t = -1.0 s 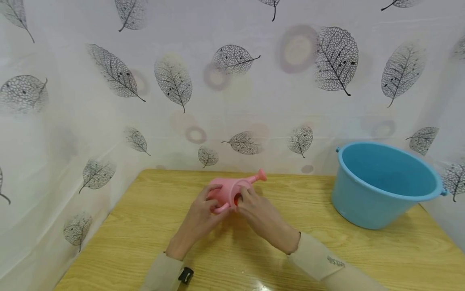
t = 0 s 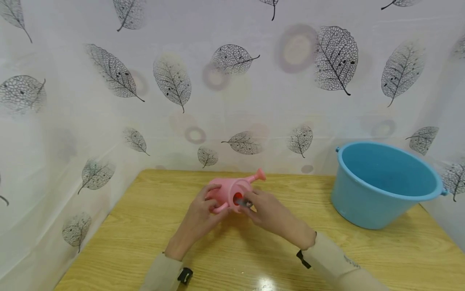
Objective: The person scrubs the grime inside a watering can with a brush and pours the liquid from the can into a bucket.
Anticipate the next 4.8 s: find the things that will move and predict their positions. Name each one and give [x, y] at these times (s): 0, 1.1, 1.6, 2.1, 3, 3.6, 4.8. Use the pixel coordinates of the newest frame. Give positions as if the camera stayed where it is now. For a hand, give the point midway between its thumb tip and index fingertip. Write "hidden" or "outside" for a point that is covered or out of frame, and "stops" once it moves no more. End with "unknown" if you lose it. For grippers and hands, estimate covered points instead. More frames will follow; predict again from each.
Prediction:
right hand: [241, 207] [247, 197] [249, 196] [247, 197] [252, 193] [245, 195] [246, 197]

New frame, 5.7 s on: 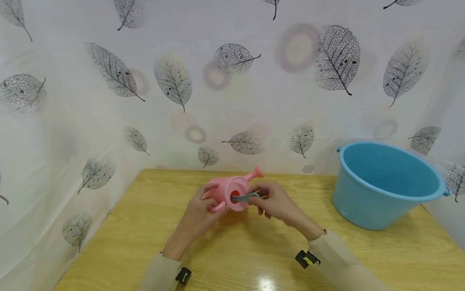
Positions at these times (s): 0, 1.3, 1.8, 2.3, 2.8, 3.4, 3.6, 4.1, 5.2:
blue scrub brush: [243, 197] [248, 195] [249, 195] [250, 195] [251, 194] [254, 194] [256, 192] [264, 190] [289, 190]
right hand: [246, 199] [256, 195] [257, 196] [257, 197] [261, 195] [266, 194] [270, 193] [280, 190] [302, 198]

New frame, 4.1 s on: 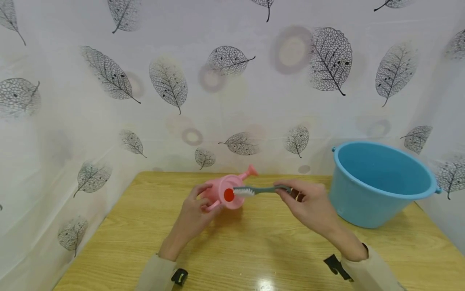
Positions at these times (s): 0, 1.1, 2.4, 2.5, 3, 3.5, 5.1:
blue scrub brush: [259, 190] [285, 190] [278, 211] [277, 212] [275, 217] stops
left hand: [218, 211] [216, 211] [217, 210] [217, 209] [212, 201] [215, 206] [218, 206]
right hand: [275, 190] [297, 198] [282, 220] [282, 222] [277, 228] [281, 227] unknown

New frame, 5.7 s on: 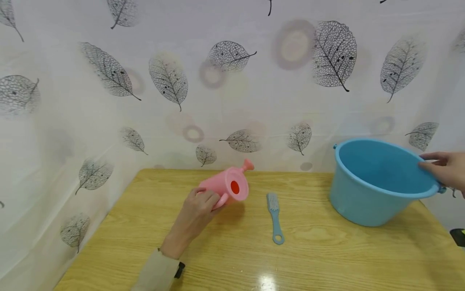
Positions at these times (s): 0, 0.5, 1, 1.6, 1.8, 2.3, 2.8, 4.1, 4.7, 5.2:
pink watering can: [226, 185] [228, 185] [235, 183] [240, 179] [243, 178] [248, 163] [255, 154] [289, 156] [289, 155] [293, 153]
blue plastic bucket: [375, 185] [369, 188] [352, 194] [339, 198] [336, 200] [331, 200] [326, 201] stops
left hand: [220, 206] [225, 204] [232, 200] [237, 194] [238, 195] [246, 180] [255, 168] [278, 172] [276, 170] [277, 169]

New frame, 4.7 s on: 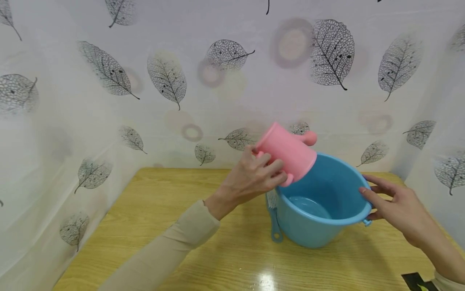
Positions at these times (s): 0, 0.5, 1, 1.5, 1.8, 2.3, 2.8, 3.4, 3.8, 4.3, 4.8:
pink watering can: [287, 154] [291, 151] [297, 155] [306, 155] [312, 161] [314, 166] [306, 160] [305, 163] [301, 159] [271, 148] [242, 164]
left hand: [274, 169] [275, 167] [279, 171] [288, 169] [289, 173] [291, 178] [284, 172] [283, 175] [281, 174] [261, 171] [235, 187]
right hand: [361, 182] [361, 182] [361, 182] [361, 183] [360, 183] [360, 183] [361, 184] [361, 184] [362, 184] [364, 184] [374, 183]

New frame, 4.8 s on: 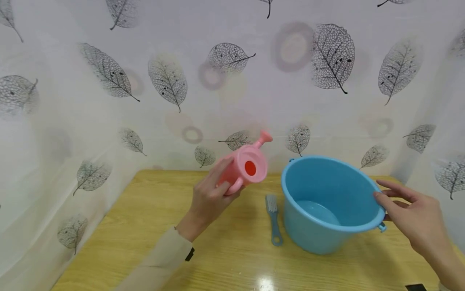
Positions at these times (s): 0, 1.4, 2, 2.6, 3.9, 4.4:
pink watering can: [243, 167] [222, 187] [221, 188] [221, 189] [209, 188] [203, 185]
blue plastic bucket: [331, 205] [350, 202] [355, 193] [359, 186] [364, 182] [364, 182]
left hand: [235, 190] [217, 204] [217, 202] [216, 202] [204, 196] [197, 194]
right hand: [375, 187] [407, 187] [413, 180] [420, 176] [441, 160] [417, 164]

